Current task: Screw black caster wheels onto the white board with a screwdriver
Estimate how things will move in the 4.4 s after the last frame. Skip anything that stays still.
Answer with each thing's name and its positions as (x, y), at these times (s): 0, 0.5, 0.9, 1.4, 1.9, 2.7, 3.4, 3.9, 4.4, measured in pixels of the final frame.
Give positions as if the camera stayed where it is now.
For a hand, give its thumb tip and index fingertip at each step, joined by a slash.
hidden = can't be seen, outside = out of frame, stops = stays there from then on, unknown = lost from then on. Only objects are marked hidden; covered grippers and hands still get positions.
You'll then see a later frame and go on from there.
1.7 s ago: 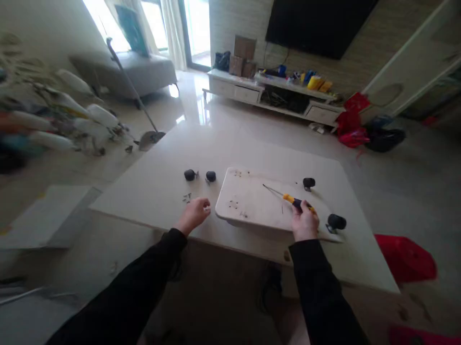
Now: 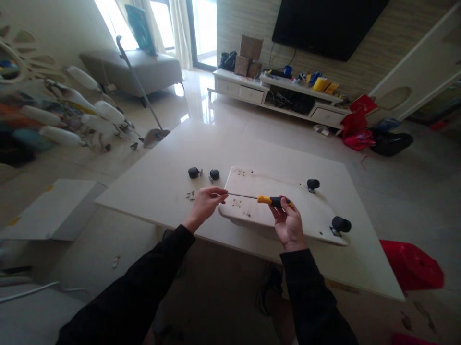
yellow and black screwdriver: (264, 199) (267, 201) (266, 203) (268, 204) (272, 201) (282, 200) (281, 199) (279, 199) (276, 199)
black caster wheel: (215, 174) (215, 174) (215, 174) (215, 174) (215, 174) (211, 178) (217, 174) (238, 200) (235, 197)
small metal screw: (228, 194) (230, 194) (230, 195) (231, 197) (235, 187) (245, 184) (245, 182) stops
left hand: (230, 195)/(228, 194) (230, 196)/(230, 195) (229, 196)/(230, 196) (232, 197)/(232, 198) (215, 192)/(214, 185) (211, 186)/(210, 186) (212, 184)/(209, 178) (231, 204)/(232, 200) (229, 205)/(231, 196)
right hand: (282, 197)/(283, 198) (284, 196)/(286, 201) (282, 196)/(284, 202) (281, 198)/(285, 205) (289, 193)/(290, 202) (300, 194)/(300, 203) (299, 193)/(299, 201) (297, 195)/(297, 202) (294, 195)/(294, 201)

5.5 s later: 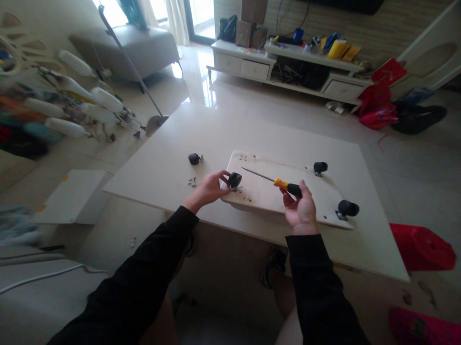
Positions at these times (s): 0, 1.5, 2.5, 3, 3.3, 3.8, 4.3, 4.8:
yellow and black screwdriver: (280, 183) (289, 183) (282, 183) (273, 182) (272, 182) (268, 180) (261, 176) (252, 174)
small metal screw: (243, 168) (243, 188) (241, 190) (239, 190) (239, 191) (240, 191) (238, 188) (228, 190)
right hand: (300, 179)/(299, 185) (317, 177)/(315, 176) (305, 177)/(310, 174) (291, 176)/(300, 170) (290, 176)/(299, 168) (281, 174)/(291, 161) (270, 170)/(289, 155) (257, 168)/(281, 151)

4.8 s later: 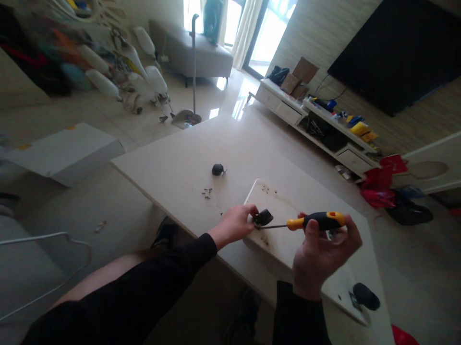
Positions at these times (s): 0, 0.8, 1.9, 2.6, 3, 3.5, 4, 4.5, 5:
yellow and black screwdriver: (296, 223) (297, 219) (304, 223) stops
small metal screw: (260, 227) (272, 228) (280, 232) (286, 237) stops
right hand: (308, 221)/(343, 215) (301, 215)/(333, 208) (316, 224)/(336, 212) (307, 218)/(327, 209) (308, 218)/(328, 209) (302, 215)/(324, 206) (300, 213)/(323, 205) (305, 216)/(326, 210) (312, 220)/(328, 212)

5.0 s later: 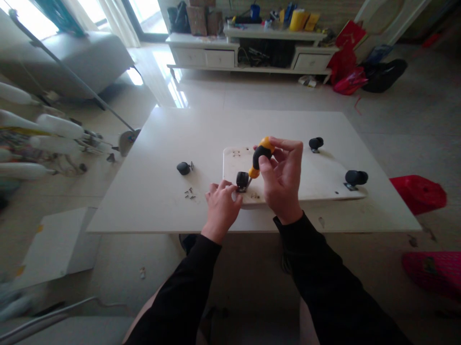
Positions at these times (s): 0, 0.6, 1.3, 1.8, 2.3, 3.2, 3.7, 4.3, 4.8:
yellow and black screwdriver: (256, 170) (256, 168) (254, 170) (254, 168) (257, 166) (290, 170) (303, 172) (314, 171) (311, 171)
black caster wheel: (242, 180) (242, 179) (242, 180) (242, 180) (242, 180) (255, 194) stops
left hand: (237, 194)/(239, 191) (238, 194)/(239, 191) (238, 195)/(239, 191) (238, 195)/(240, 191) (238, 195)/(240, 191) (228, 193)/(227, 190) (239, 210)/(232, 199) (192, 199)/(194, 198) (215, 203)/(219, 202)
right hand: (260, 160)/(268, 143) (264, 158)/(269, 140) (252, 157)/(265, 138) (257, 156)/(266, 136) (265, 153)/(272, 132) (309, 155)/(326, 147) (323, 159)/(338, 151) (332, 161)/(332, 156) (330, 161)/(330, 155)

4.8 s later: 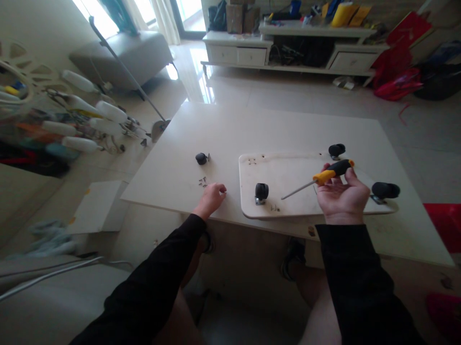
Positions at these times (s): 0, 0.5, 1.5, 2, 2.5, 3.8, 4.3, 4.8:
yellow and black screwdriver: (323, 177) (309, 172) (293, 172) (294, 173) (297, 182) (274, 186) (273, 186) (270, 187)
small metal screw: (225, 193) (238, 184) (245, 186) (246, 184) (260, 204) (251, 204) stops
left hand: (224, 194)/(228, 194) (240, 186)/(237, 182) (247, 189)/(242, 182) (248, 187)/(243, 181) (244, 194)/(245, 182) (253, 198)/(249, 190) stops
right hand: (345, 170)/(346, 164) (337, 167)/(345, 160) (317, 165)/(331, 160) (322, 160)/(335, 164) (314, 169)/(349, 148) (278, 177)/(305, 157) (281, 179)/(306, 156) (271, 180)/(299, 157)

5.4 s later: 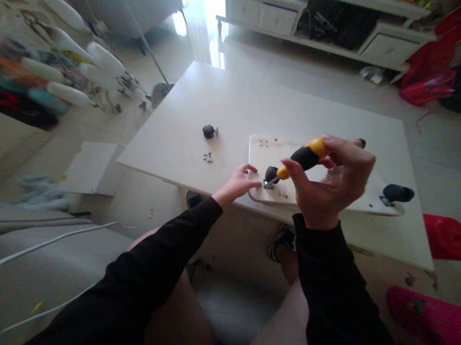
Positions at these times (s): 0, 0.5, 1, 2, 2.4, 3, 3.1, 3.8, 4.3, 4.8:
right hand: (275, 170)/(320, 146) (296, 160)/(317, 131) (303, 157)/(324, 125) (299, 158)/(319, 123) (303, 154)/(317, 130) (295, 159)/(323, 133) (294, 156)/(322, 130) (291, 157)/(319, 131) (296, 156)/(322, 132) (305, 159)/(324, 128)

